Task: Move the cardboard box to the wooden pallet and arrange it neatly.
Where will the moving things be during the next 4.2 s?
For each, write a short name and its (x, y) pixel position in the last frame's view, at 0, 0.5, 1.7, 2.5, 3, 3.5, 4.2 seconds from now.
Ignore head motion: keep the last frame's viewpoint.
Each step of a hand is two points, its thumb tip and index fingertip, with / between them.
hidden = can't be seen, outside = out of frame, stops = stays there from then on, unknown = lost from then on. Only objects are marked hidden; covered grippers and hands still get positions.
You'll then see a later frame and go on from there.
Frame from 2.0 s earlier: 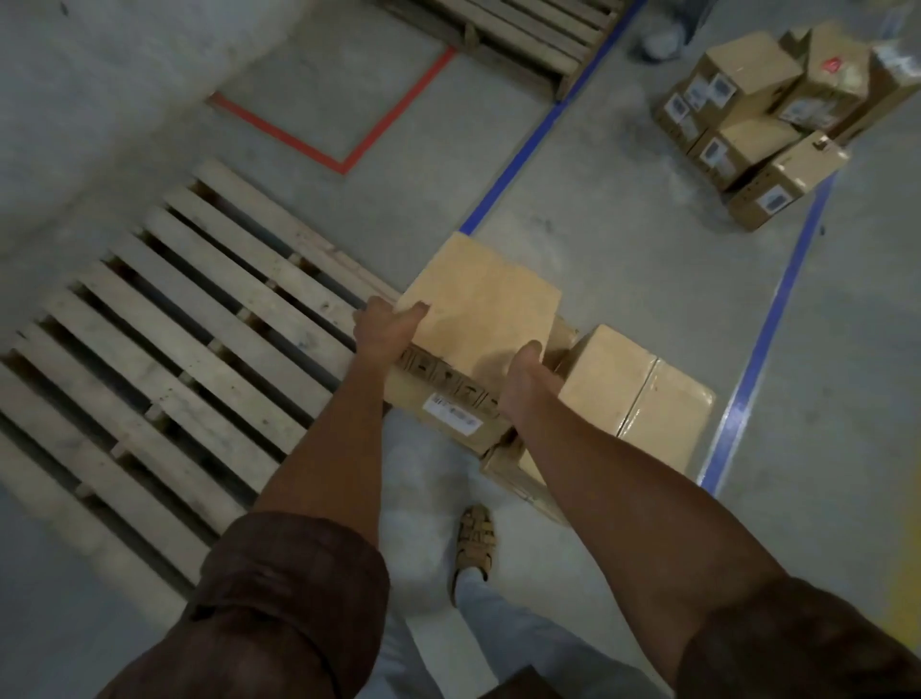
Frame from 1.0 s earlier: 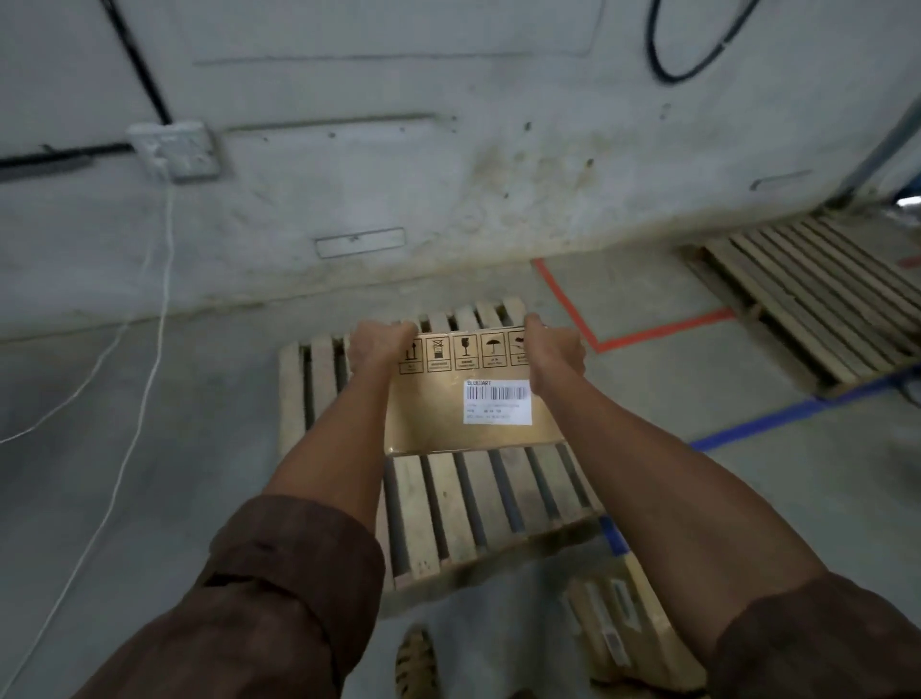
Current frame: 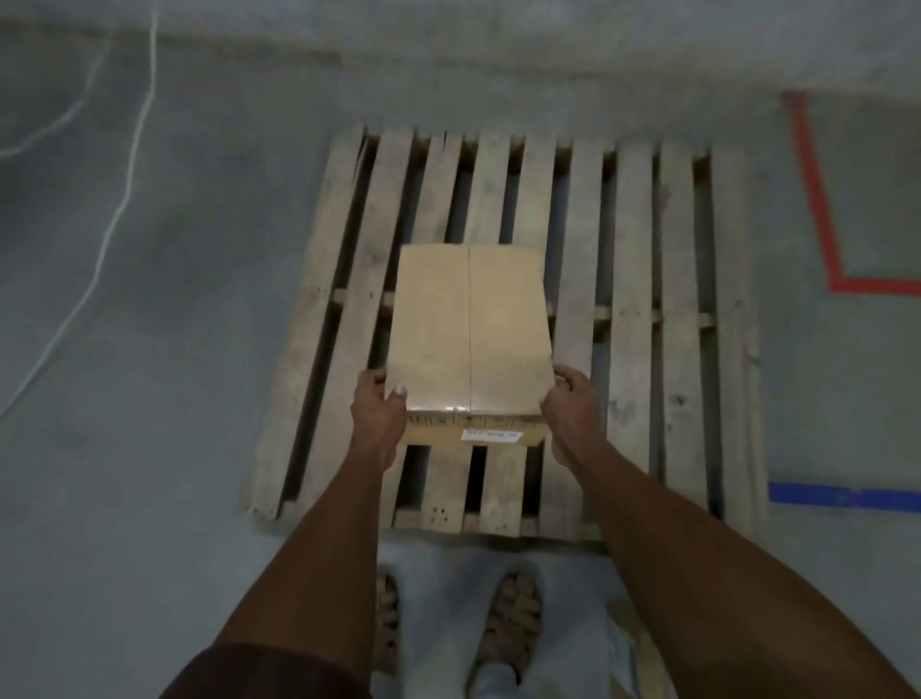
cardboard box with barcode labels: (471, 343) (459, 387) (560, 373) (460, 387) (428, 390) (331, 395) (450, 383)
left hand: (398, 391)/(387, 376) (386, 428)/(381, 427) (503, 387)/(513, 394) (443, 387)/(429, 398) (397, 388)/(390, 399) (273, 377)/(302, 385) (388, 372)/(399, 388)
right hand: (553, 399)/(552, 371) (516, 427)/(523, 428) (587, 401)/(618, 381) (500, 406)/(535, 405) (488, 377)/(488, 407) (357, 393)/(362, 411) (501, 389)/(519, 401)

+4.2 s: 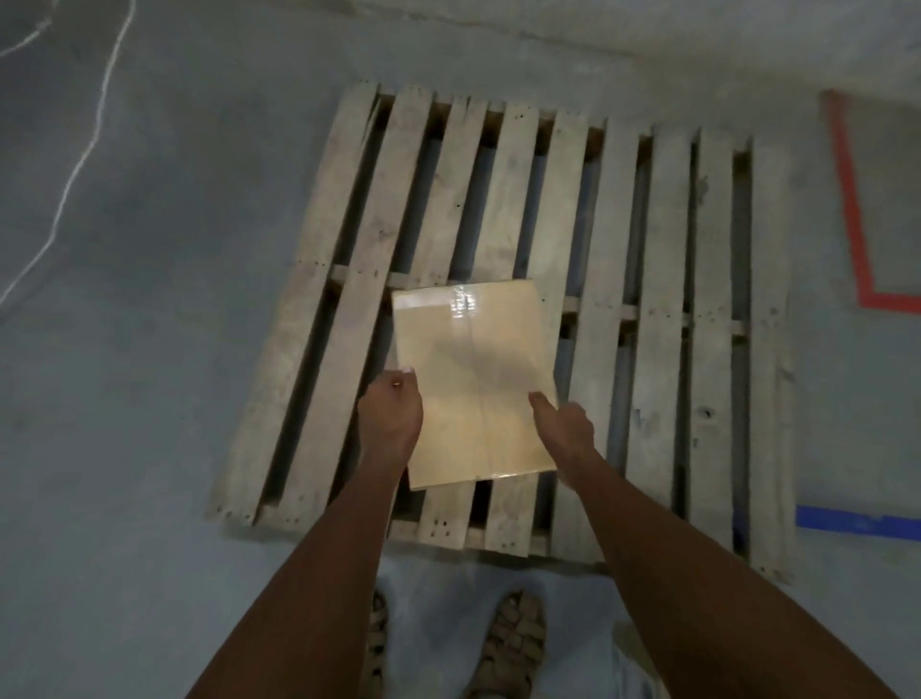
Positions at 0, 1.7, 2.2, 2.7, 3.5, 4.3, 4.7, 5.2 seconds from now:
cardboard box with barcode labels: (473, 382) (472, 364) (465, 370) (455, 337) (459, 254) (463, 217) (461, 220) (456, 227)
left hand: (403, 364)/(414, 384) (368, 375)/(364, 380) (383, 353)/(379, 356) (413, 351)/(386, 337) (394, 262)/(387, 281) (409, 224)/(391, 242) (401, 236)/(391, 246) (445, 308)/(447, 314)

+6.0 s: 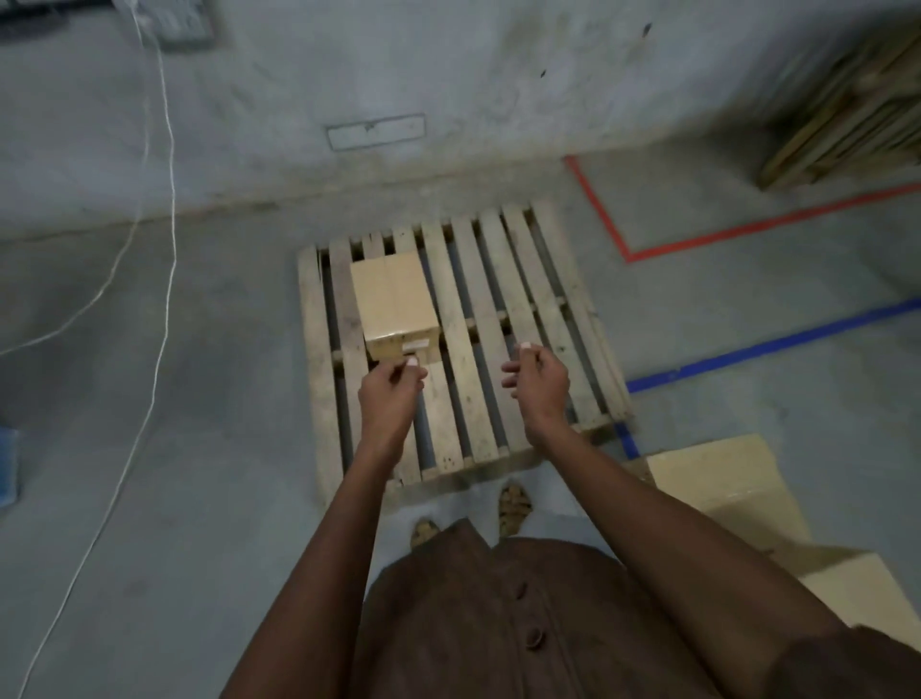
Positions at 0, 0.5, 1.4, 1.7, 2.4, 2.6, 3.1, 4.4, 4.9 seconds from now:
cardboard box with barcode labels: (866, 598) (866, 598) (866, 598) (848, 659) (862, 637) (842, 607) (704, 440) (444, 405) (446, 403)
left hand: (414, 359)/(426, 363) (509, 354)/(519, 361) (799, 619)/(805, 629) (786, 636)/(756, 594) outside/(907, 558) outside/(884, 518) (733, 361)/(670, 359) (392, 378)/(377, 393) (390, 388)/(392, 397)
right hand: (528, 346)/(512, 353) (602, 401)/(583, 402) outside outside outside outside (918, 456)/(885, 473) (468, 342)/(476, 354) (472, 350)/(476, 360)

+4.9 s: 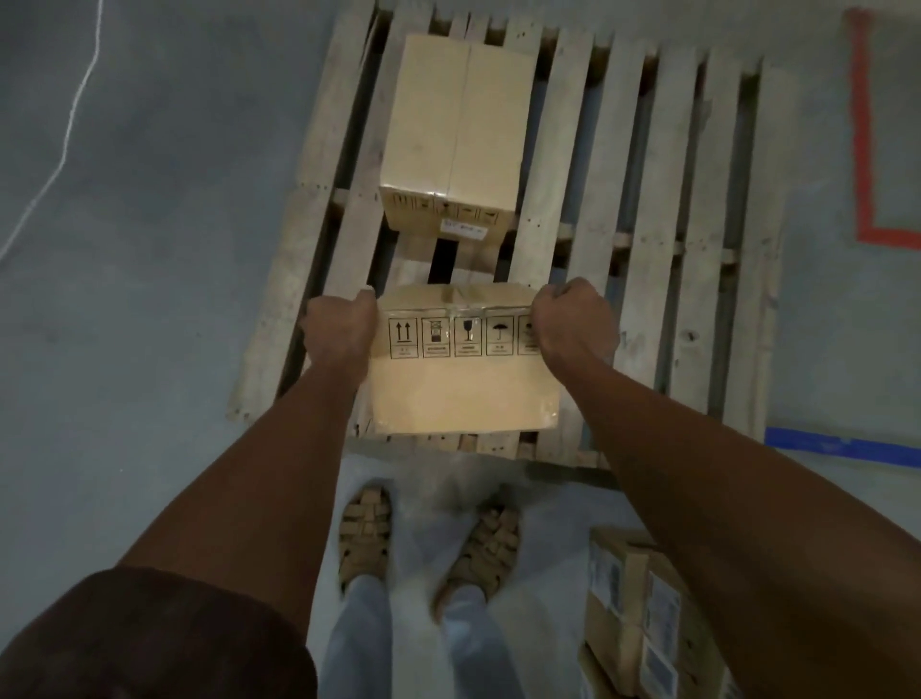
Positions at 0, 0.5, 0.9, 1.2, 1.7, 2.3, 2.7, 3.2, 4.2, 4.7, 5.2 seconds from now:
cardboard box with barcode labels: (463, 360) (492, 348) (456, 377) (453, 361) (457, 347) (502, 344) (546, 347) (537, 349) (451, 348) (413, 340) (349, 336)
left hand: (366, 292)/(363, 309) (439, 257)/(434, 275) (388, 355)/(365, 377) (398, 357)/(374, 389) (403, 339)/(381, 362) (476, 346)/(471, 302) (503, 372)/(515, 320) (503, 354)/(497, 318) (428, 347)/(397, 337) (374, 288)/(366, 312) (296, 310)/(325, 322)
right hand: (559, 285)/(557, 307) (550, 312)/(561, 328) (491, 353)/(529, 358) (497, 338)/(533, 340) (479, 349)/(513, 352) (476, 319)/(543, 320) (589, 347)/(607, 336) (611, 340)/(590, 347) (508, 345)/(517, 359) (429, 353)/(508, 349) (412, 322)/(409, 349)

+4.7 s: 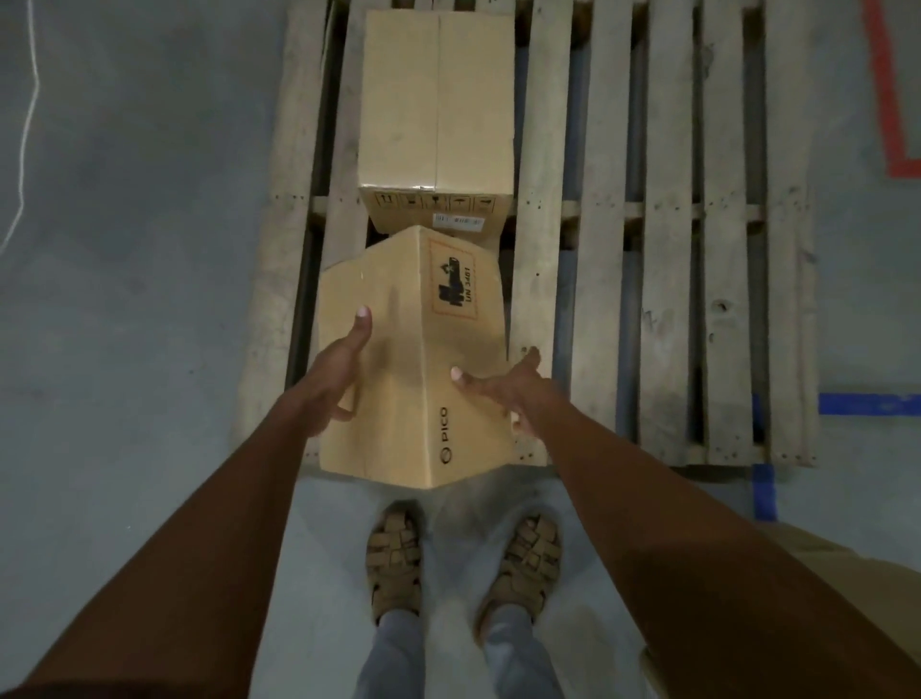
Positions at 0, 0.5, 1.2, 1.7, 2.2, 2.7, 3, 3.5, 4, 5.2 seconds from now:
cardboard box with barcode labels: (417, 357) (348, 363) (433, 363) (470, 367) (455, 313) (441, 310) (440, 299) (436, 255) (561, 299) (609, 222)
left hand: (365, 305)/(361, 331) (280, 341)/(316, 349) (399, 367)/(369, 345) (437, 318)/(388, 320) (322, 230)/(365, 278) (319, 321)/(354, 335) (290, 301)/(341, 310) (317, 261)/(357, 268) (477, 252)/(478, 265) (565, 210)/(553, 239)
right hand: (438, 370)/(526, 350) (414, 336)/(415, 366) (489, 306)/(509, 321) (520, 294)/(532, 330) (594, 281)/(556, 318) (585, 323)/(550, 341) (583, 308)/(546, 322) (538, 254)/(531, 267) (655, 281)/(651, 305) (707, 227)/(684, 262)

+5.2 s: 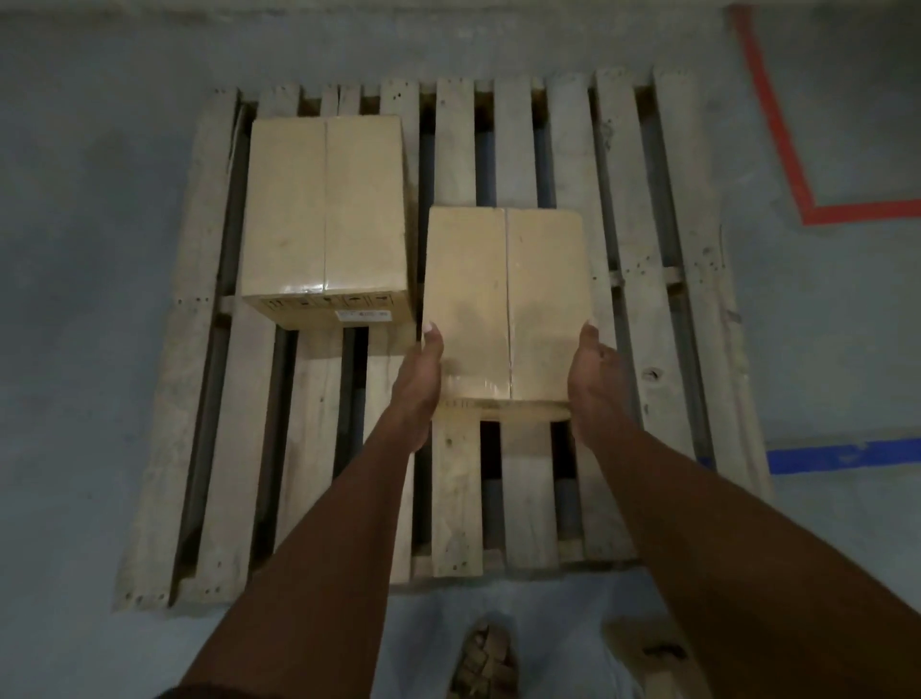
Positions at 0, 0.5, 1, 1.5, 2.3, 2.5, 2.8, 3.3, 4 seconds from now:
cardboard box with barcode labels: (508, 310) (497, 218) (492, 216) (491, 215) (478, 219) stops
left hand: (436, 316)/(446, 335) (472, 312)/(420, 286) (451, 320)/(416, 288) (455, 306)/(413, 292) (415, 497)/(426, 508) outside outside unknown
right hand: (595, 317)/(590, 346) (565, 256)/(587, 269) (553, 264)/(569, 270) (530, 274)/(576, 282) (501, 505)/(488, 490) outside unknown

